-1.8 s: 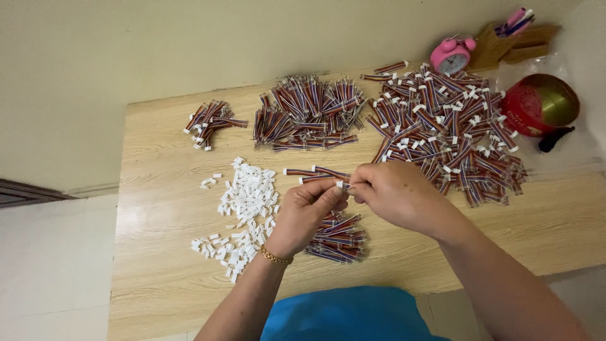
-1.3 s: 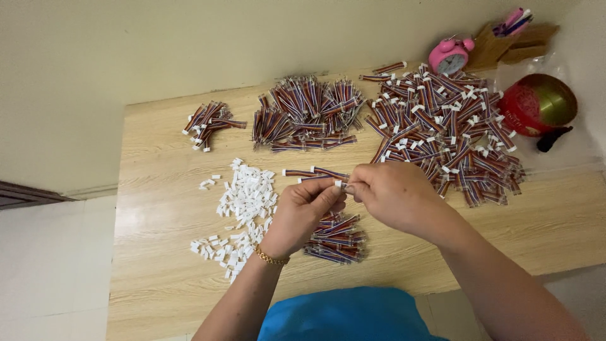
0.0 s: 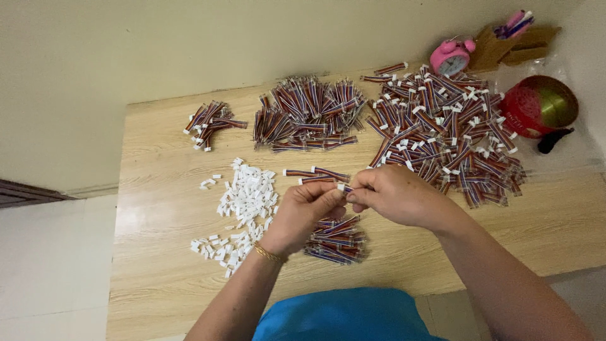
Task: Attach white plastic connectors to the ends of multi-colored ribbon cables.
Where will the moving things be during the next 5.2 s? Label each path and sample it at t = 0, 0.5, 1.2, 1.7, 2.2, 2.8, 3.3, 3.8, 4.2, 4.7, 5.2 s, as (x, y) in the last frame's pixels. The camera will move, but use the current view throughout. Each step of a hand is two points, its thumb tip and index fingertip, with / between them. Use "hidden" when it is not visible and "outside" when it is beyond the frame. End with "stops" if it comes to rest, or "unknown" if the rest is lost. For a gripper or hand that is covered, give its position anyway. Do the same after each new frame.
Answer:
multi-colored ribbon cable: (353, 190) (351, 189) (350, 192) (347, 195) (328, 183) (325, 168) stops
white plastic connector: (341, 187) (338, 186) (336, 189) (334, 193) (313, 182) (310, 164) stops
multi-colored ribbon cable: hidden hidden hidden hidden hidden (315, 203) (321, 189) (333, 179) (341, 177) (348, 183) (343, 189)
left hand: (338, 193)/(342, 191) (333, 189)/(338, 191) (334, 192)/(338, 186) (332, 197)/(337, 190) (311, 186)/(312, 180) (308, 215)/(301, 210) (317, 191)/(312, 176) (326, 186)/(332, 190) (336, 184)/(344, 186) (334, 197)/(339, 207) (333, 201)/(338, 201)
right hand: (355, 196)/(357, 211) (351, 195)/(356, 207) (348, 194)/(349, 205) (348, 199)/(353, 212) (343, 187)/(344, 196) (324, 203)/(327, 196) (328, 185)/(328, 177) (342, 168)/(342, 146) (347, 171)/(343, 149) (360, 172)/(354, 148) (351, 186)/(348, 184)

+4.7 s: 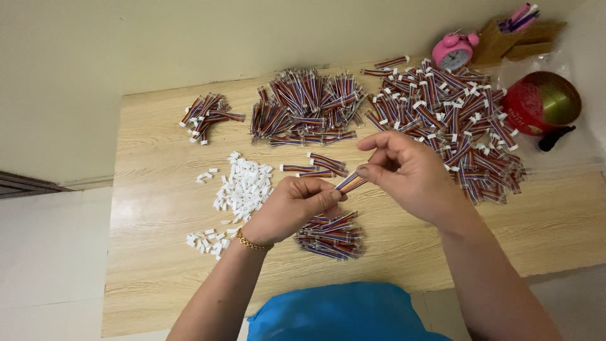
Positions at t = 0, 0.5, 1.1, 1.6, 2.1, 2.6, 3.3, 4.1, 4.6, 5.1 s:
multi-colored ribbon cable: (351, 182) (345, 188) (348, 176) (349, 182) (345, 183) (349, 184) (342, 202) (345, 204) (348, 204) (352, 202)
left hand: (337, 196)/(341, 206) (335, 199)/(340, 200) (315, 166)/(325, 164) (345, 176)/(346, 186) (340, 172)/(339, 173) (348, 178)/(350, 174) (336, 196)/(340, 196) (277, 210)/(279, 212) (274, 210)/(277, 213) (316, 200)/(311, 184)
right hand: (364, 172)/(358, 147) (353, 186)/(350, 183) (362, 184)/(360, 191) (349, 189)/(347, 194) (352, 188)/(350, 198) (347, 189)/(343, 191) (346, 207)/(343, 213) (343, 203)/(341, 208) stops

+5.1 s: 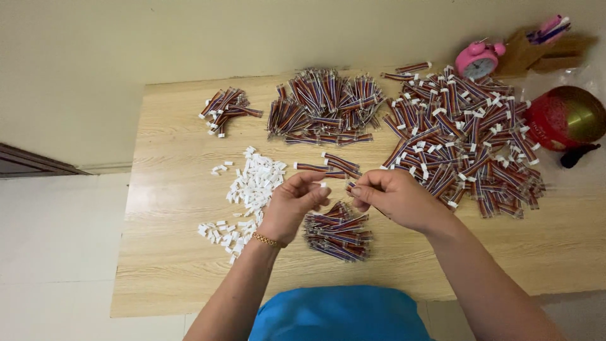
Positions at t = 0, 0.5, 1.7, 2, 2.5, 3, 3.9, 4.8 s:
white plastic connector: (323, 185) (334, 185) (339, 189) (341, 191) (342, 191) (343, 190) (342, 185) (343, 184)
left hand: (326, 191)/(322, 175) (328, 186)/(332, 169) (332, 188)/(340, 177) (336, 190)/(342, 178) (337, 191)/(342, 179) (339, 190)/(343, 177) (336, 185)/(340, 170) (336, 182)/(345, 181)
right hand: (355, 190)/(354, 201) (356, 197)/(360, 212) (363, 201)/(367, 211) (367, 199)/(367, 214) (365, 200)/(366, 212) (362, 197)/(365, 208) stops

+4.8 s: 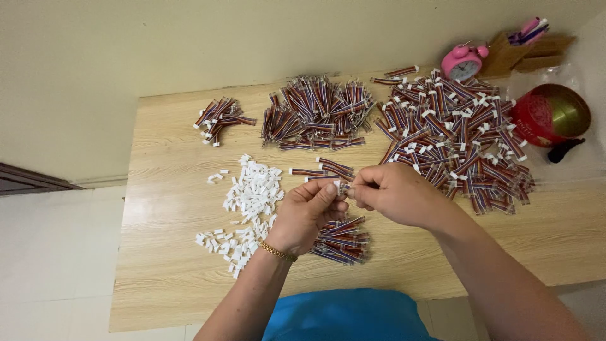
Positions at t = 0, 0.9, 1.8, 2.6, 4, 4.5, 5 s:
right hand: (356, 196)/(359, 208) (358, 193)/(359, 206) (360, 191)/(362, 201) (361, 193)/(363, 207) (354, 190)/(352, 188) (351, 193)/(354, 192) (358, 198)/(358, 197)

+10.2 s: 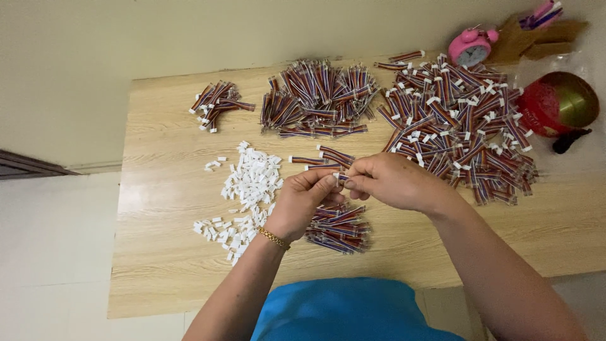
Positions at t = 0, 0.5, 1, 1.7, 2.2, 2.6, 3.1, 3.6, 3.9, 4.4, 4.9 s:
multi-colored ribbon cable: (349, 180) (346, 182) (329, 167) stops
white plastic connector: (336, 176) (334, 179) (310, 166) stops
multi-colored ribbon cable: hidden hidden hidden (350, 190) (356, 176) (352, 178) (346, 180) (339, 170) (352, 172) (344, 174) (346, 176)
left hand: (331, 177)/(339, 174) (330, 182)/(336, 176) (314, 165)/(311, 162) (324, 178)/(330, 170) (344, 182)/(350, 189) (330, 192)/(334, 193) (335, 188)/(341, 189) (318, 166)/(315, 152) (348, 172)/(350, 177) (332, 162)/(332, 169) (344, 175)/(343, 177)
right hand: (356, 182)/(353, 194) (350, 182)/(355, 194) (357, 195)/(351, 189) (365, 186)/(363, 186) (370, 171)/(356, 160) (378, 167)/(367, 155) (354, 184)/(358, 188) (360, 174)/(360, 182) (352, 178)/(349, 184) (358, 180)/(356, 186) (353, 185)/(348, 189)

